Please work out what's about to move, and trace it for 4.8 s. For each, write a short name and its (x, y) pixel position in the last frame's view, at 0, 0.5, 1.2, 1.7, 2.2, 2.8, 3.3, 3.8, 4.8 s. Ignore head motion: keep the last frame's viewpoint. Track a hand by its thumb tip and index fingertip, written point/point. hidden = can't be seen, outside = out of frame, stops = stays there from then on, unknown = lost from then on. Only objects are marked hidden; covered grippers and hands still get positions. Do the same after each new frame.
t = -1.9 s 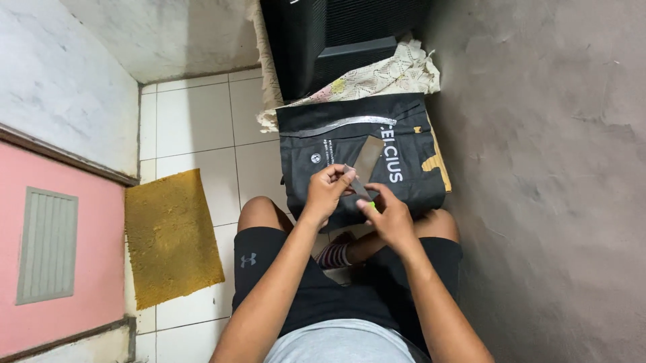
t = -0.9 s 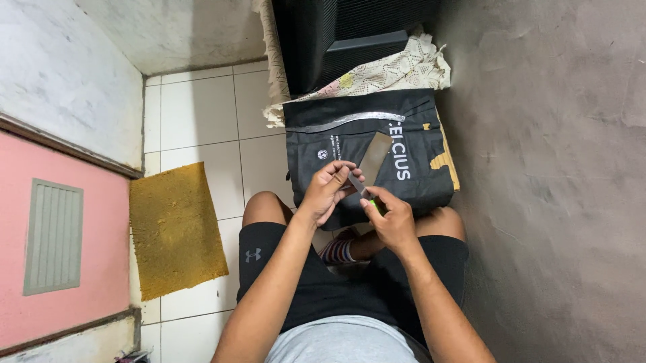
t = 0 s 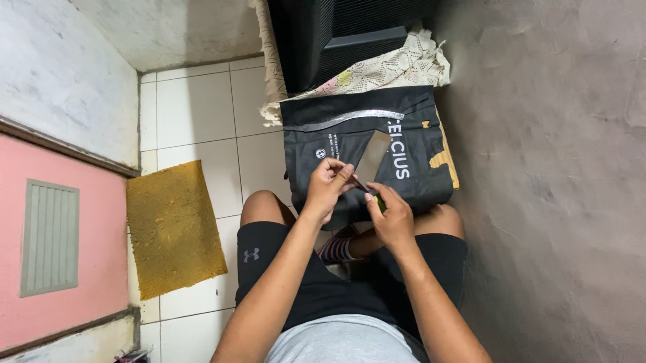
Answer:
small knife with green handle: (369, 193) (368, 193) (393, 179) (379, 163) (385, 167) (379, 192) (381, 192) (380, 193) (392, 177)
left hand: (350, 166)/(346, 166) (350, 170)/(352, 162) (357, 185)/(353, 161) (358, 186)/(354, 167) (359, 186)/(356, 167) (366, 174)/(369, 161) (372, 177)/(373, 166) (376, 180)/(373, 168) (354, 184)/(354, 168)
right hand: (366, 196)/(367, 183) (362, 198)/(367, 187) (396, 193)/(393, 176) (377, 177)/(374, 161) (384, 182)/(382, 164) (383, 196)/(377, 193) (376, 196)/(377, 198) (375, 196)/(375, 201) (394, 194)/(390, 175)

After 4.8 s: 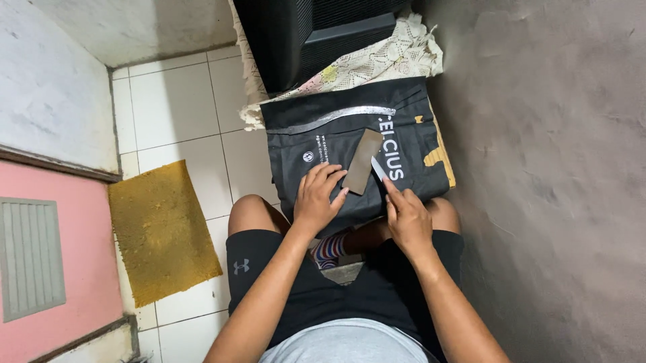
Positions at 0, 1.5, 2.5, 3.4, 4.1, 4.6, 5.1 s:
small knife with green handle: (386, 182) (367, 196) (365, 198) (380, 163) (375, 158) (372, 164) (378, 166)
left hand: (345, 191)/(345, 173) (362, 185)/(360, 170) (359, 186)/(358, 164) (345, 187)/(347, 166) (345, 186)/(349, 167) stops
right hand: (388, 199)/(383, 180) (365, 198)/(366, 206) (369, 207)/(366, 189) (383, 186)/(381, 165) (379, 183)/(376, 158) (375, 185)/(373, 164) (381, 186)/(379, 165)

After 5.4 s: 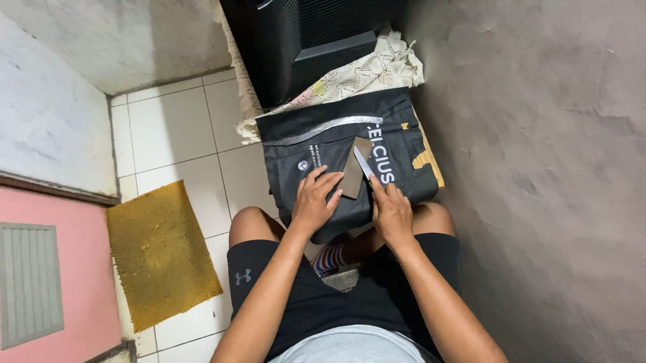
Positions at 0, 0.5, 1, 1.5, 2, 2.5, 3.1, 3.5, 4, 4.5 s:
small knife with green handle: (370, 176) (367, 170) (361, 167) (377, 181) (360, 166) (375, 188) (367, 198) (370, 200) (368, 200) (384, 188)
left hand: (340, 192)/(344, 175) (341, 192)/(345, 176) (341, 192)/(344, 175) (340, 192)/(343, 175) (340, 191)/(344, 176) (346, 172)/(348, 158) (356, 183)/(359, 172) (363, 183)/(363, 173) (362, 183)/(363, 174) (344, 181)/(345, 167)
right hand: (375, 196)/(370, 176) (373, 190)/(368, 171) (366, 185)/(359, 166) (381, 204)/(377, 180) (366, 183)/(360, 163) (384, 199)/(378, 193) (365, 203)/(365, 205) (367, 203)/(367, 207) (366, 205)/(365, 206) (386, 202)/(384, 178)

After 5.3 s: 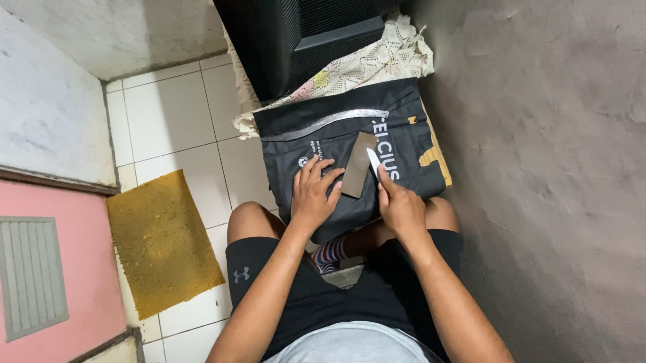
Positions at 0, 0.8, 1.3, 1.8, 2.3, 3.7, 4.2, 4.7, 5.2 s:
small knife with green handle: (381, 176) (378, 183) (375, 161) (392, 183) (381, 184) (383, 189) (377, 176) (366, 164) (385, 178)
right hand: (381, 188)/(378, 169) (380, 200)/(374, 180) (378, 177)/(369, 154) (390, 190)/(390, 172) (380, 196)/(380, 179) (382, 203)/(384, 186) (376, 188)/(376, 175) (365, 178)/(364, 164) (384, 191)/(386, 174)

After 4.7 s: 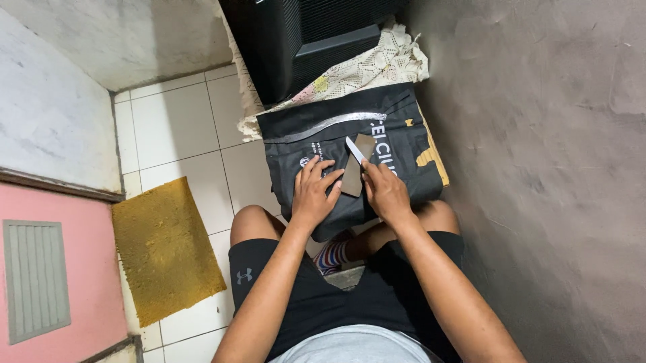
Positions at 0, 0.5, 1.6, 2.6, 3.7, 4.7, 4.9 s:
small knife with green handle: (364, 164) (383, 177) (375, 179) (360, 164) (371, 170) (376, 171) (382, 183)
right hand: (364, 177)/(362, 164) (382, 190)/(384, 174) (375, 193)/(374, 181) (362, 177)/(358, 165) (372, 184)/(370, 173) (375, 184)/(375, 170) (380, 196)/(381, 181)

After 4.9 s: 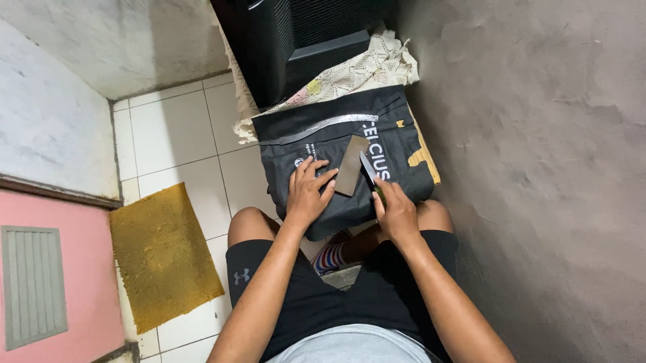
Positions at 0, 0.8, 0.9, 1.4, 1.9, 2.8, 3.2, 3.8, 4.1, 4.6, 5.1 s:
small knife with green handle: (374, 182) (369, 174) (368, 172) (359, 165) (364, 167) (364, 174) (359, 169) (364, 166) (375, 179) (364, 169) (355, 162)
right hand: (373, 194)/(374, 180) (368, 186)/(367, 175) (367, 185)/(366, 173) (358, 177)/(357, 166) (365, 180)/(363, 166) (364, 186)/(362, 175) (360, 182)/(358, 170) (365, 180)/(364, 166) (375, 192)/(375, 178) (365, 183)/(363, 170) (355, 175)/(353, 162)

